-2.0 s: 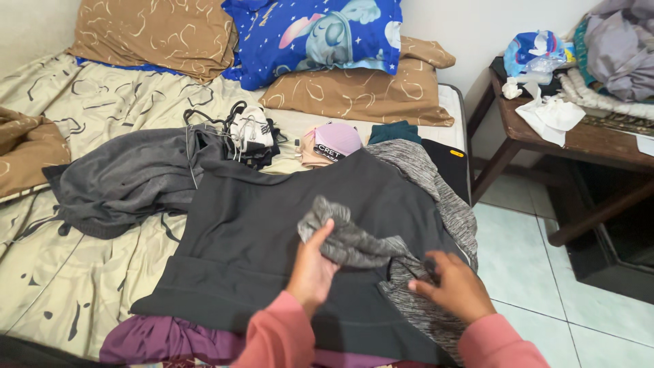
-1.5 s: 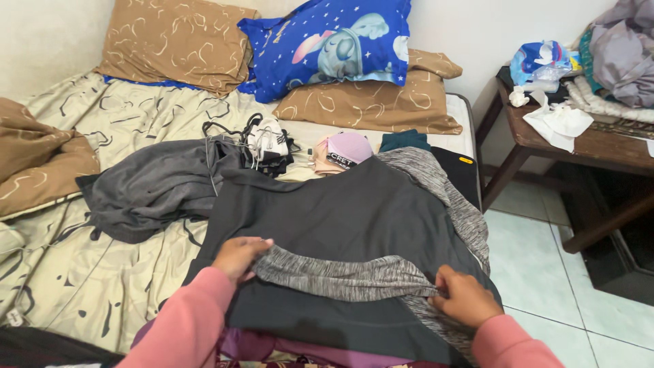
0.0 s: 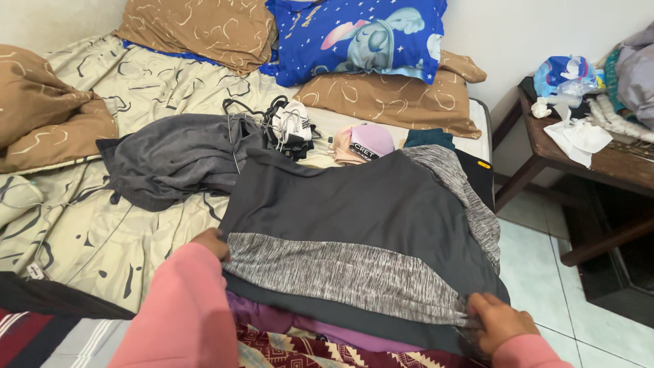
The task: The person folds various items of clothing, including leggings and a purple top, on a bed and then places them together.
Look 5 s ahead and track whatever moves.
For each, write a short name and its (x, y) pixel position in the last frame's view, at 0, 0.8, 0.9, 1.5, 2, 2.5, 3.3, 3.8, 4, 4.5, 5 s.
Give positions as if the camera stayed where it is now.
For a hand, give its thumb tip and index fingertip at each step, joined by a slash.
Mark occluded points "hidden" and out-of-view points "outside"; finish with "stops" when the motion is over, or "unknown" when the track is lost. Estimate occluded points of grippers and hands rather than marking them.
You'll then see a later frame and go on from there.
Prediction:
dark gray top with heathered sleeves: (347, 240) (352, 241) (352, 242) (352, 240) (364, 234) stops
left hand: (227, 254)/(222, 229) (218, 238)/(225, 230) (223, 247)/(224, 243) (324, 254)/(326, 239) (403, 263)/(399, 245) (407, 243)/(400, 244) (403, 241)/(402, 232) (408, 229)/(410, 221) (403, 228)/(408, 219) (401, 217)/(408, 212) (464, 313)/(463, 293)
right hand: (479, 332)/(476, 314) (505, 351)/(497, 333) (500, 356)/(504, 336) (513, 360)/(520, 346) (527, 366)/(524, 352) (541, 362)/(544, 354) (518, 341)/(520, 332) (498, 331)/(502, 332) (505, 325)/(509, 330) (528, 317)/(520, 321) (527, 337)/(525, 330)

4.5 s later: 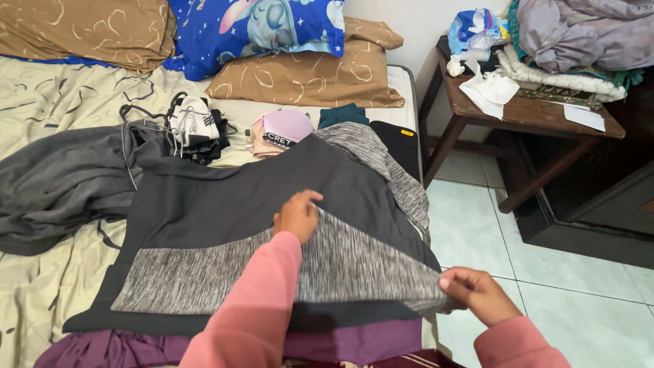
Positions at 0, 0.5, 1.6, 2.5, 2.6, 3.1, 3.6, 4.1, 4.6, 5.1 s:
left hand: (311, 207)/(319, 199) (380, 295)/(378, 274) (384, 340)/(390, 321) (327, 303)/(304, 264) (327, 307)/(303, 269) (302, 297)/(272, 263) (267, 271)/(238, 248) (272, 267)/(238, 244) (167, 274)/(132, 247) (129, 310)/(124, 298)
right hand: (446, 283)/(440, 288) (451, 301)/(451, 293) (470, 320)/(463, 313) (345, 296)/(348, 274) (327, 293)/(329, 263) (312, 297)/(322, 259) (311, 294)/(319, 256) (308, 291)/(313, 255) (309, 292)/(314, 256) (315, 318)/(313, 302)

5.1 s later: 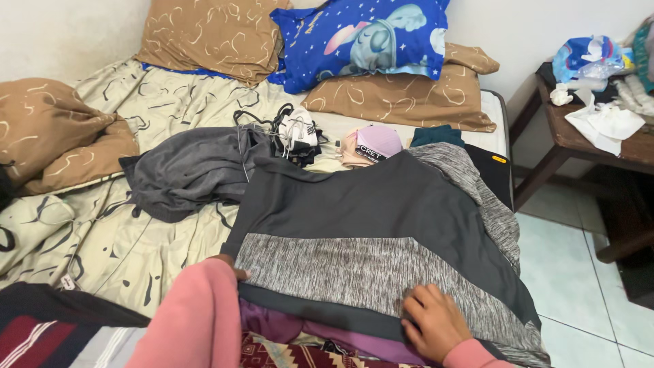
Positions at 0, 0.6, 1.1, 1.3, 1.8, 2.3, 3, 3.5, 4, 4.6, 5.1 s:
dark gray top with heathered sleeves: (366, 243) (362, 245) (365, 247) (366, 244) (367, 243) (369, 241) (364, 239) (362, 234) (358, 231) (363, 239) (361, 237)
left hand: (237, 287)/(231, 275) (229, 268)/(229, 251) (227, 276)/(236, 259) (302, 272)/(298, 243) (411, 327)/(394, 274) (429, 306)/(411, 260) (379, 265)/(362, 238) (380, 244)/(362, 218) (380, 210)/(357, 187) (307, 188)/(299, 165) (284, 183)/(289, 169)
right hand: (406, 323)/(405, 307) (420, 323)/(412, 312) (415, 334)/(404, 320) (412, 308)/(409, 290) (437, 319)/(446, 284) (425, 288)/(436, 257) (420, 278)/(431, 254) (418, 245)/(427, 222) (413, 207)/(419, 182) (439, 184)/(441, 172) (456, 168)/(457, 163)

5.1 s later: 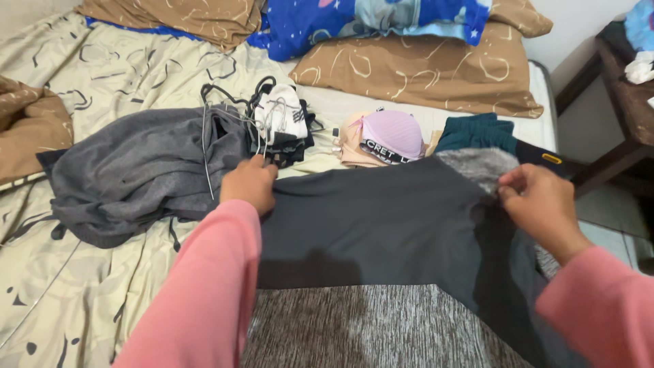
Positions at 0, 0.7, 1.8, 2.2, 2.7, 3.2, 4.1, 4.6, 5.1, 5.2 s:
dark gray top with heathered sleeves: (368, 278) (362, 321) (361, 337) (361, 335) (375, 339) (382, 337) (375, 334) (377, 328) stops
left hand: (265, 195)/(273, 176) (204, 270)/(209, 256) (197, 280)/(192, 260) (223, 300)/(199, 282) (248, 268)/(244, 240) (249, 270)/(248, 227) (227, 248)/(226, 237) (223, 244)/(219, 235) (220, 235)/(212, 228) (215, 236)/(209, 233)
right hand: (505, 188)/(507, 181) (503, 332)/(494, 275) (593, 356)/(614, 354) outside (534, 320)/(553, 318) (566, 349)/(574, 363) (602, 294)/(581, 285) (585, 288)/(577, 304) (600, 274)/(588, 274) (592, 277)/(582, 275)

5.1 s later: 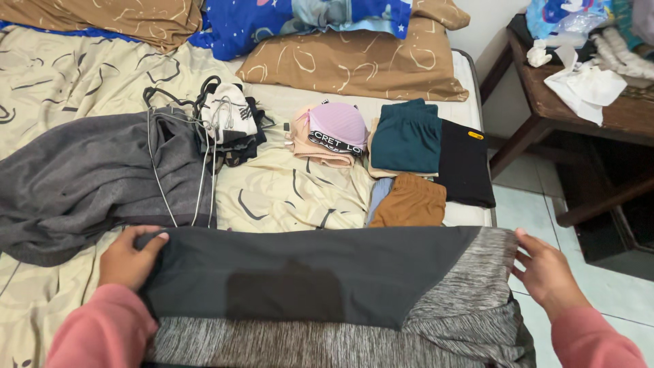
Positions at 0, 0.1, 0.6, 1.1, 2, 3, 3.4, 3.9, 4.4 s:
left hand: (165, 237)/(156, 232) (159, 240)/(153, 237) (151, 231)/(150, 230) (150, 237)/(125, 218) (308, 325)/(311, 276) (213, 278)/(215, 253) (214, 274)/(214, 255) (224, 288)/(227, 265) (217, 263)/(209, 247)
right hand: (521, 232)/(513, 233) (515, 235)/(508, 235) (517, 230)/(512, 232) (505, 241)/(523, 232) outside/(509, 332) (524, 343)/(505, 326) (589, 271)/(588, 260) (478, 327)/(482, 284) (479, 255)/(483, 220)

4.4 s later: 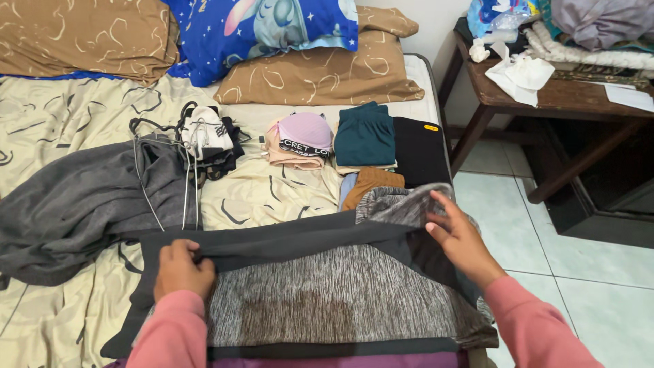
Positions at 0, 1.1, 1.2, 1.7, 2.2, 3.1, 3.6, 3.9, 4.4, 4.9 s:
dark gray top with heathered sleeves: (307, 284) (310, 283) (311, 284) (308, 281) (314, 281) (314, 281) (311, 282) (315, 284) (320, 280) (304, 279)
left hand: (206, 260)/(197, 247) (380, 239)/(392, 225) (379, 236)/(392, 222) (383, 278)/(393, 263) (440, 363)/(447, 298) (429, 342)/(436, 304) (363, 350)/(349, 291) (183, 303)/(172, 297) (179, 288)/(146, 289) (148, 226)/(117, 203)
right hand: (429, 223)/(430, 193) (383, 255)/(384, 249) (382, 240)/(381, 235) (482, 270)/(482, 275) (489, 314)/(495, 305) (523, 297)/(526, 296) (505, 315)/(515, 319) (475, 291)/(476, 289) (413, 296)/(414, 285) (373, 273)/(374, 249)

